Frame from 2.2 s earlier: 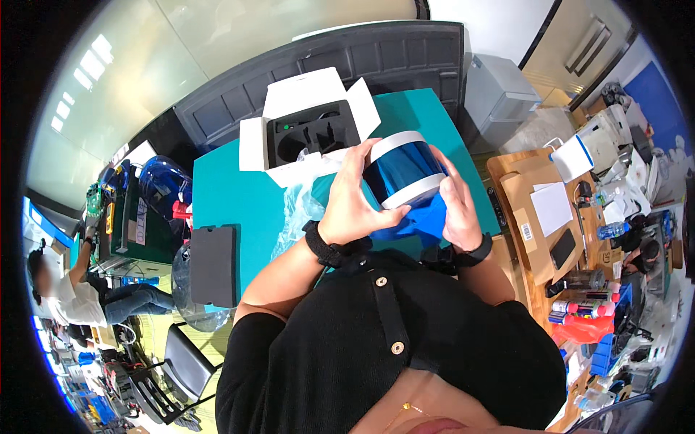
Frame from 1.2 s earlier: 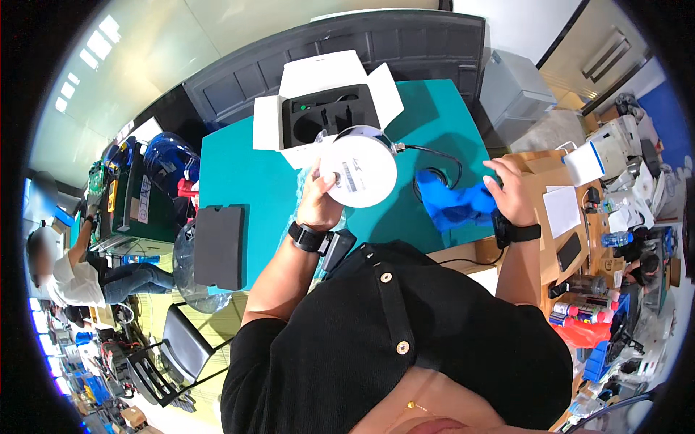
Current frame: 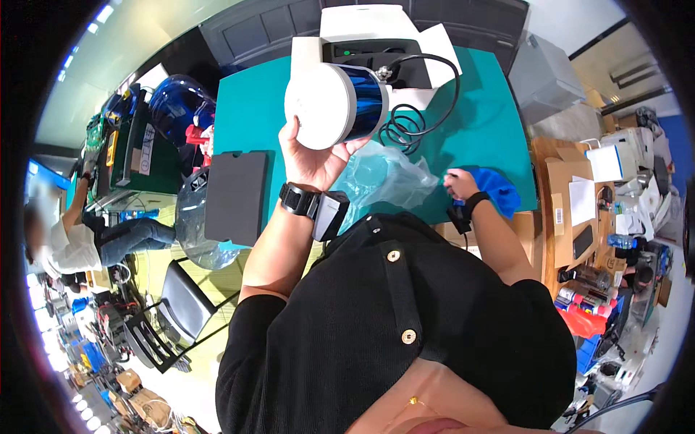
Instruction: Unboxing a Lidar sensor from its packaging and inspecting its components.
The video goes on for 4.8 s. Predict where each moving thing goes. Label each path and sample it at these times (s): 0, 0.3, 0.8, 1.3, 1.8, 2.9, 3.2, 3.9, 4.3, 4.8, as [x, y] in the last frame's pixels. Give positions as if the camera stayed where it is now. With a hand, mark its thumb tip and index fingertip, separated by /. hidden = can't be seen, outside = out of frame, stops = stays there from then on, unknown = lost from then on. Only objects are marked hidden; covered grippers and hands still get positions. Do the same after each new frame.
white and blue cylindrical lidar sensor: [337, 105] [372, 100] [370, 116] [384, 142] [393, 153] stops
blue cleaning cloth: [494, 190] [484, 180] stops
clear plastic bag: [388, 181] [393, 178] [416, 154] [416, 154] [416, 154] [385, 161] [383, 153] [420, 131] [419, 124] [379, 135]
black coiled sensor cable: [406, 127] [421, 134] [484, 106] [505, 143] [502, 132] [493, 151] stops
left hand: [291, 119]/[329, 91] [319, 105]/[360, 83] [300, 116]/[349, 97] [363, 139]/[376, 139] [375, 148]/[377, 149] [323, 211]/[315, 213] [304, 163]/[304, 167] [395, 143]/[399, 147] [398, 177]/[412, 162] [401, 180]/[405, 173]
right hand: [442, 176]/[443, 171] [415, 183]/[408, 170] [447, 118]/[455, 98] [527, 136]/[516, 120] [514, 121]/[508, 112] [431, 177]/[433, 185] [404, 164]/[409, 164] [405, 155]/[404, 146] [436, 117]/[447, 104] [388, 153]/[390, 152]

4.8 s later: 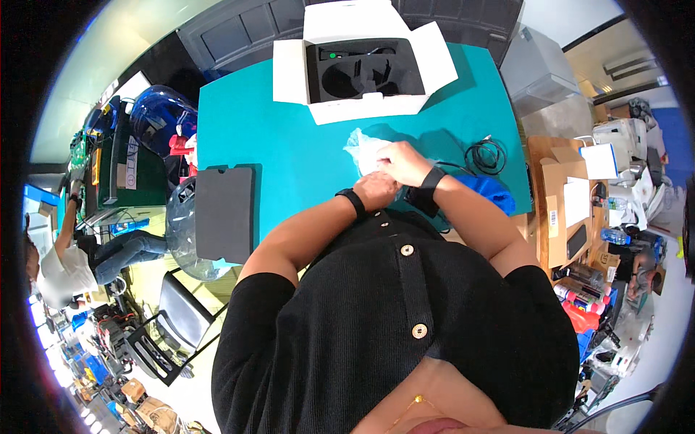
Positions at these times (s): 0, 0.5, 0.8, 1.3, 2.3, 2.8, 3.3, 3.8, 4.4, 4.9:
white and blue cylindrical lidar sensor: [375, 155] [375, 155] [385, 165] [386, 170] [423, 130] [355, 105] [340, 122] [329, 123] [340, 126] [350, 124]
clear plastic bag: [370, 154] [379, 171] [387, 173] [386, 175] [415, 134] [337, 109] [337, 122] [340, 121] [345, 127] [348, 126]
white cardboard box with foam insert: [364, 71] [364, 71] [364, 71] [364, 71] [363, 78] [363, 105] [365, 106] [363, 107] [363, 110] [368, 103]
black coiled sensor cable: [485, 156] [485, 156] [485, 156] [485, 156] [485, 156] [448, 99] [454, 144] stops
left hand: [393, 189]/[397, 180] [340, 220]/[354, 213] [369, 177]/[381, 153] [368, 194]/[380, 144] [345, 142]/[349, 116] [354, 178]/[357, 149] [349, 185]/[351, 152] [342, 189]/[341, 156] [337, 190]/[339, 157] [345, 154]/[359, 132]
right hand: [380, 164]/[381, 163] [372, 196]/[374, 196] [371, 200]/[376, 200] [395, 185]/[394, 170] [422, 157]/[443, 99] [357, 110]/[342, 69] [351, 138]/[328, 100] [334, 142]/[321, 106] [333, 136]/[327, 111] [470, 136]/[477, 134]

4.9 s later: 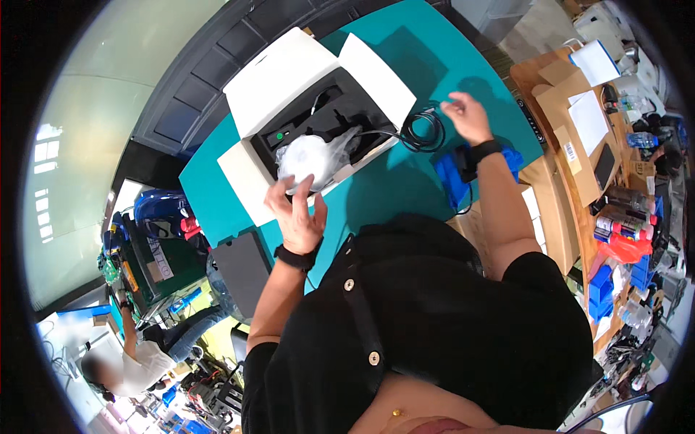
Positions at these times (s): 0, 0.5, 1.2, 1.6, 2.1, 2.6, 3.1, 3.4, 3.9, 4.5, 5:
black coiled sensor cable: [422, 130] [432, 138] [325, 222] [321, 267] [339, 246] [361, 227] [381, 239] [364, 243] [352, 238] [373, 241] [350, 214]
left hand: [313, 197]/[310, 176] [323, 204]/[317, 187] [336, 214]/[332, 189] [297, 208]/[336, 200] [346, 212]/[344, 197] [338, 191]/[364, 185] [355, 190]/[383, 182] [347, 189]/[377, 178] [355, 193]/[370, 180] [343, 185]/[377, 180] [352, 190]/[361, 183]
right hand: [441, 104]/[451, 96] [433, 124]/[435, 130] [372, 176]/[372, 149] [360, 223]/[347, 230] [363, 243]/[362, 217] [420, 185]/[409, 173] [406, 180]/[399, 154] [391, 210]/[379, 207] [393, 236]/[387, 233] [411, 172]/[407, 176] [388, 176]/[386, 173]

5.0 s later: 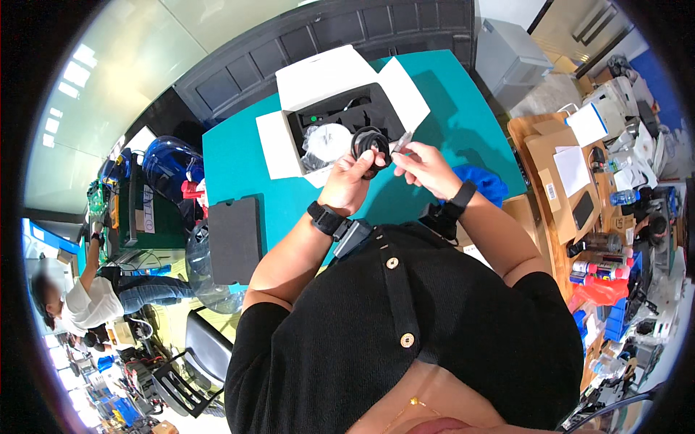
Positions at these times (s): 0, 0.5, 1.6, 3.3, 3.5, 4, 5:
black coiled sensor cable: [371, 149] [378, 163] [372, 163] [382, 137] [378, 130] stops
left hand: [369, 153]/[377, 151] [360, 147]/[391, 152] [376, 166]/[381, 163] [370, 132]/[381, 141] [370, 124]/[377, 131] [357, 126]/[357, 110] [378, 163]/[380, 150]
right hand: [396, 159]/[394, 160] [393, 155]/[389, 150] [399, 178]/[394, 169] [389, 157]/[381, 123] [383, 149]/[381, 111] [375, 131]/[385, 118] [377, 132]/[376, 113]

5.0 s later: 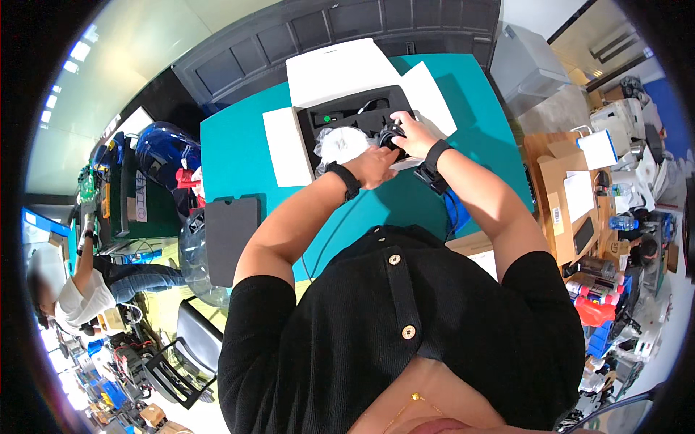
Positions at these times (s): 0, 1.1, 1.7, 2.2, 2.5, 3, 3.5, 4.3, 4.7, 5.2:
black foam cover sheet: [231, 239] [231, 239] [231, 239] [234, 242] [235, 239] [234, 237] [211, 239] [364, 126] stops
left hand: [393, 173]/[395, 158] [394, 181]/[391, 164] [362, 178]/[364, 156] [221, 272]/[211, 286] [243, 272]/[245, 281] [246, 268]/[238, 281] [214, 270]/[218, 274] [321, 141]/[301, 130] [344, 146]/[341, 120] [265, 137]/[247, 132]
right hand: [394, 138]/[395, 116] [394, 139]/[397, 136] [410, 124]/[410, 114] [386, 168]/[394, 140] [410, 132]/[413, 121] [390, 159]/[390, 137] [382, 164]/[391, 144] [386, 197]/[379, 184] [389, 188]/[381, 176] [451, 107]/[456, 95]

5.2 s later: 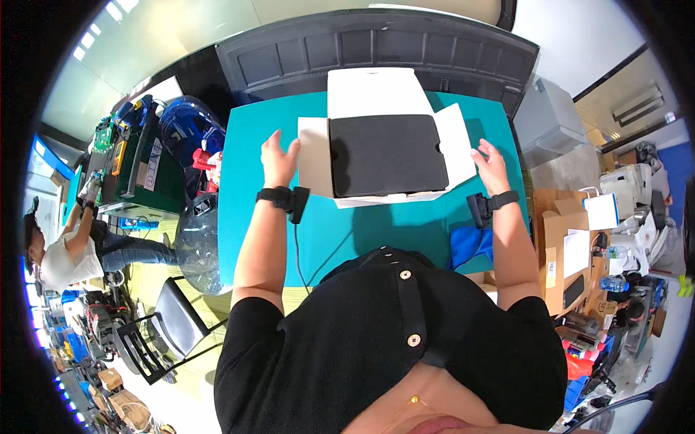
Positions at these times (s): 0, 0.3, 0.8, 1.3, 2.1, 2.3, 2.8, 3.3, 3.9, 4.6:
white cardboard box with foam insert: [387, 150] [387, 150] [387, 155] [390, 160] [388, 156] [389, 155] [389, 155] [389, 155] [389, 154] [364, 149]
left hand: [295, 141]/[278, 131] [339, 147]/[343, 140] [338, 127]/[331, 124] [323, 141]/[337, 134] [364, 198]/[378, 188] [367, 201]/[382, 187] [377, 205]/[388, 196] [386, 203]/[392, 197] [393, 193]/[389, 168] [375, 193]/[387, 160]
right hand: [473, 151]/[479, 140] [435, 148]/[428, 142] [429, 124]/[428, 121] [446, 135]/[437, 131] [402, 208]/[403, 192] [402, 205]/[403, 194] [404, 201]/[403, 196] [405, 201]/[406, 198] [411, 189]/[420, 179] [415, 152]/[418, 143]

